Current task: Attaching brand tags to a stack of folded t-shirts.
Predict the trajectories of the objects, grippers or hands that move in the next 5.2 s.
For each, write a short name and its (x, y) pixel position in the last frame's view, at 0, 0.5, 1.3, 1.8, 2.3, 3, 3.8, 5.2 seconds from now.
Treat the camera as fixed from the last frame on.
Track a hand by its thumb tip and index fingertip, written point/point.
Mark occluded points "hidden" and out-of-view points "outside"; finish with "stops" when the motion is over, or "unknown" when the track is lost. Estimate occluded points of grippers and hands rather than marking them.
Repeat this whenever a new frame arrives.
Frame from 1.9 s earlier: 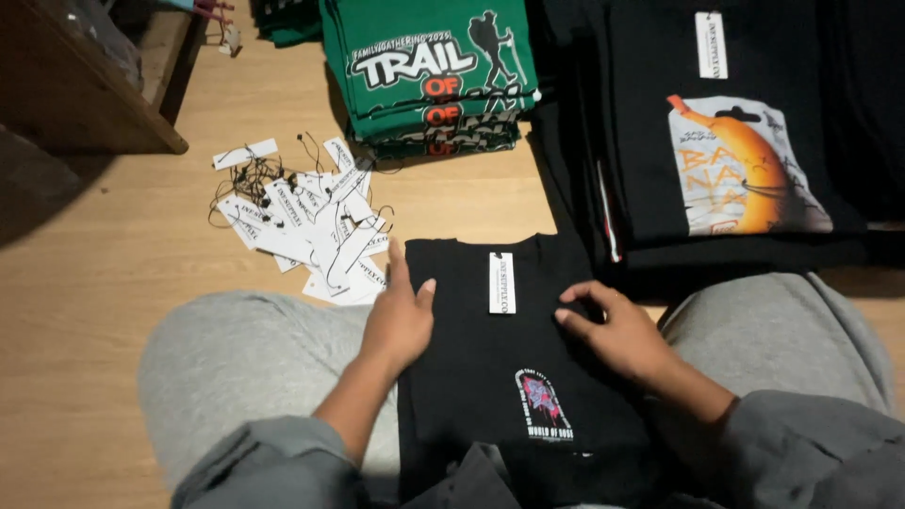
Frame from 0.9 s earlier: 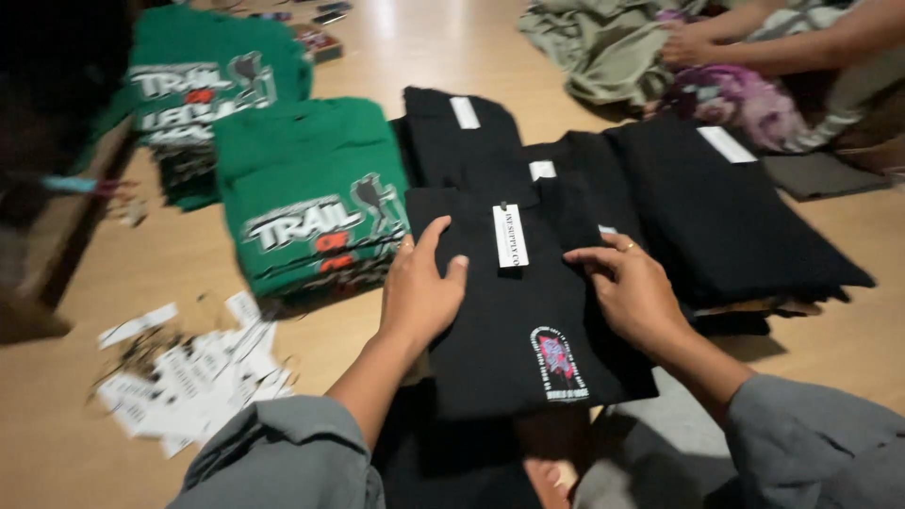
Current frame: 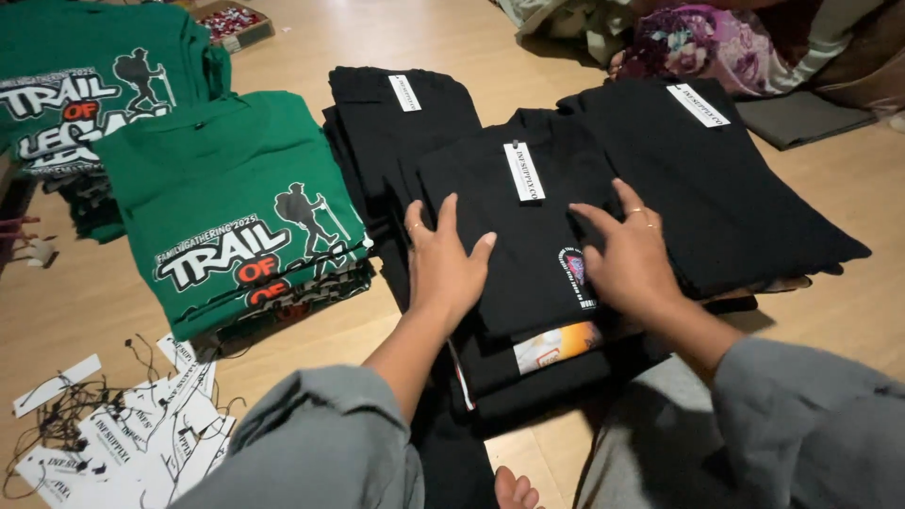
white brand tag with black string: hidden hidden hidden hidden (191, 502) outside outside (272, 502)
left hand: (489, 239)/(449, 199) (387, 487)/(352, 442) outside/(357, 481) (216, 488)/(219, 469) (212, 506)/outside outside/(379, 505) outside/(366, 481) outside
right hand: (594, 251)/(574, 210) outside/(374, 487) outside/(381, 504) outside/(387, 502) outside/(384, 502) outside/(361, 479) (397, 508)/outside outside

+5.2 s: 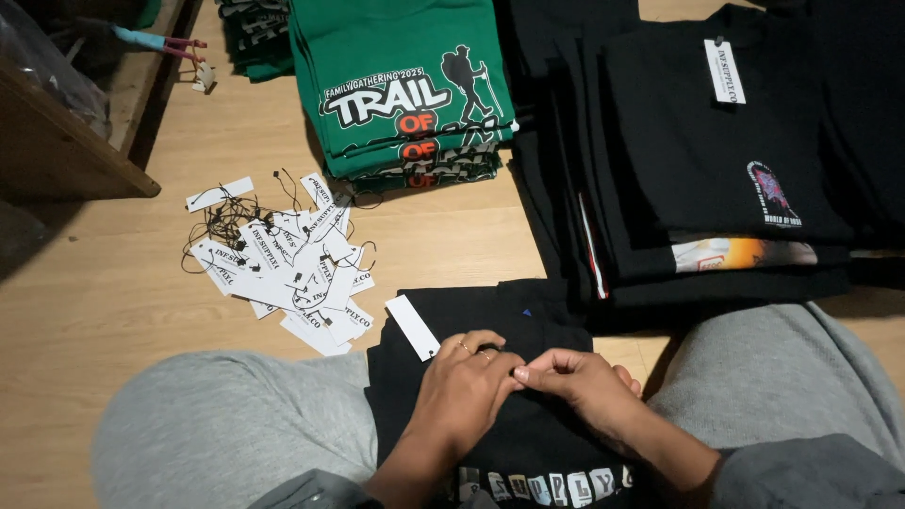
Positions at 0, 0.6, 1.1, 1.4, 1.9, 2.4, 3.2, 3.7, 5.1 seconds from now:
left hand: (520, 377)/(518, 372) (488, 346)/(494, 346) (473, 346)/(473, 350) (470, 342)/(472, 344) (470, 338)/(474, 339) (493, 343)/(503, 341) (485, 347)/(501, 341) (484, 355)/(500, 345) (496, 347)/(500, 348)
right hand: (513, 373)/(525, 380) (518, 368)/(512, 355) (503, 354)/(495, 335) (502, 346)/(497, 338) (502, 341)/(503, 339) (506, 356)/(509, 353) stops

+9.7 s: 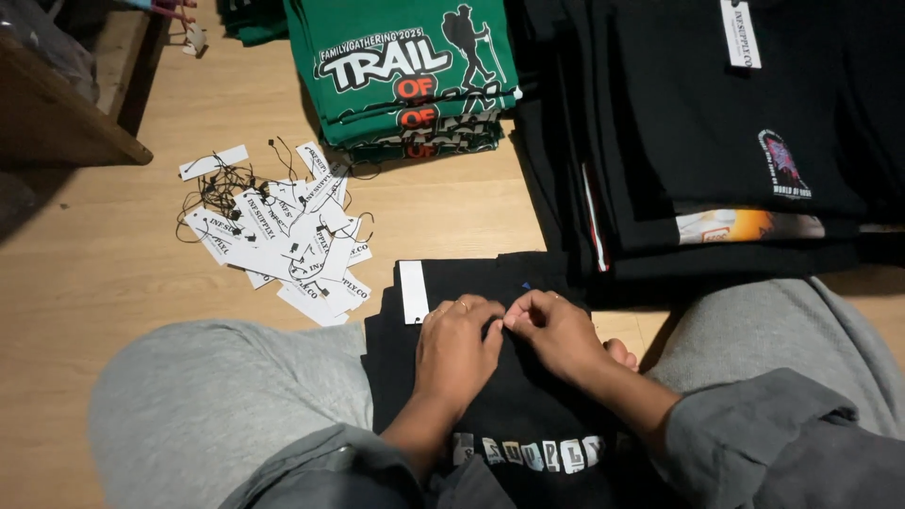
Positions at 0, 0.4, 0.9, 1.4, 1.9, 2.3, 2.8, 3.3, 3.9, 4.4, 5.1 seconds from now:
white brand tag with black string: (413, 291) (413, 290) (414, 291) (413, 291) (429, 287) (441, 306) (479, 323) (493, 364) (492, 355) stops
left hand: (497, 323)/(502, 317) (498, 326)/(500, 324) (495, 325)/(499, 323) (498, 326)/(501, 325) (490, 329)/(490, 322) (451, 333)/(446, 307) (472, 327)/(476, 310) (482, 352)/(481, 337) (477, 348)/(481, 332) stops
right hand: (510, 325)/(510, 320) (511, 326)/(514, 322) (508, 331)/(509, 321) (520, 322)/(522, 319) (577, 275)/(572, 274) (537, 335)/(531, 323) (531, 345)/(528, 333) (554, 317)/(551, 311) (521, 363)/(509, 345) (509, 377)/(519, 352) (491, 384)/(521, 373)

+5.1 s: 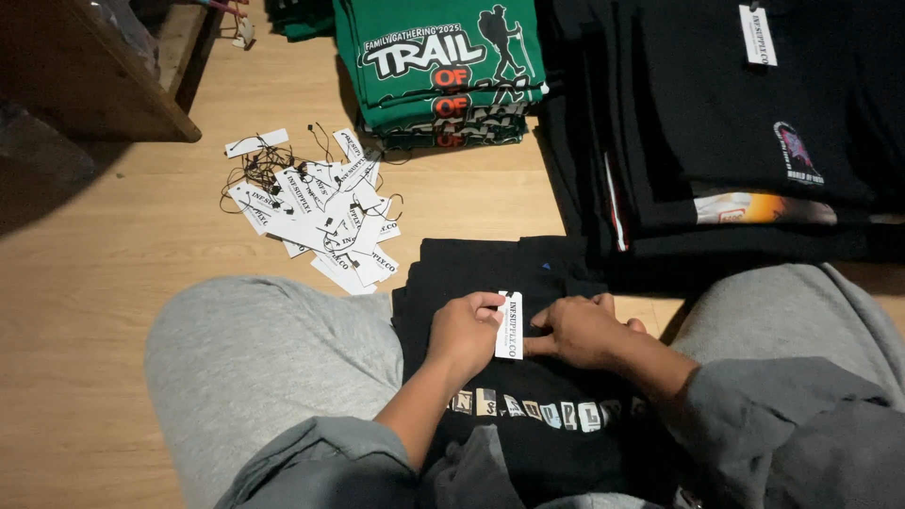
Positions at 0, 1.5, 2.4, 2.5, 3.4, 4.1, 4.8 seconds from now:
white brand tag with black string: (509, 325) (509, 325) (514, 329) (515, 328) (522, 333) (526, 332) (518, 331)
left hand: (494, 319)/(502, 305) (491, 316)/(501, 305) (503, 319)/(507, 301) (504, 315)/(507, 299) (511, 340)/(507, 306) (516, 327)/(510, 303) (482, 300)/(448, 264)
right hand: (511, 353)/(539, 347) (517, 346)/(546, 346) (532, 339)/(535, 332) (531, 336)/(533, 326) (538, 341)/(539, 337) (534, 340)/(538, 337) (592, 303)/(598, 277)

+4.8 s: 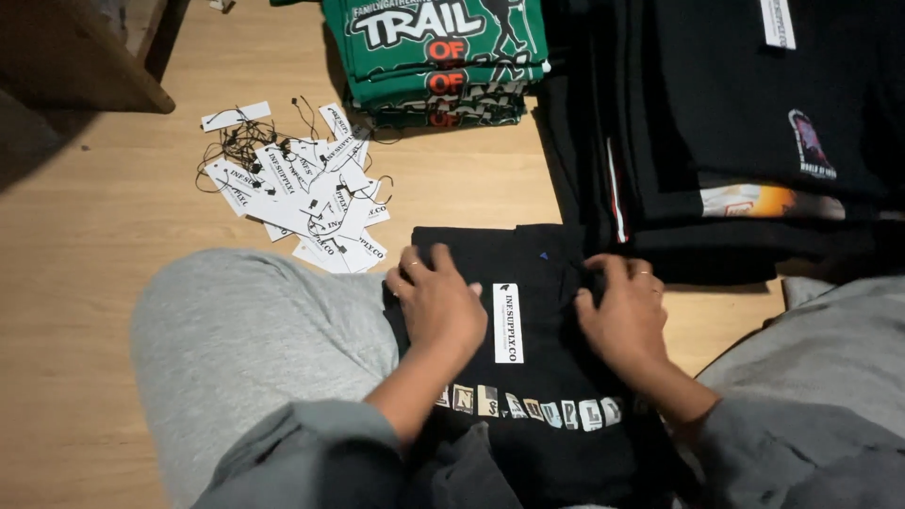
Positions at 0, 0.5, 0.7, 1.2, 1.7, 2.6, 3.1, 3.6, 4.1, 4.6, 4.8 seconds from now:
white brand tag with black string: (508, 322) (504, 304) (501, 305) (501, 297) (505, 292) (508, 295) (513, 301) stops
left hand: (471, 289)/(436, 251) (449, 252)/(424, 230) (477, 274)/(474, 243) (521, 342)/(530, 271) (522, 311)/(510, 273) (525, 293)/(508, 270) (534, 296)/(515, 276) stops
right hand: (584, 295)/(591, 268) (600, 277)/(598, 248) (578, 288)/(595, 252) (547, 325)/(531, 300) (547, 329)/(524, 287) (541, 337)/(517, 299) (539, 322)/(539, 316) (528, 329)/(537, 314) (523, 327)/(527, 318) stops

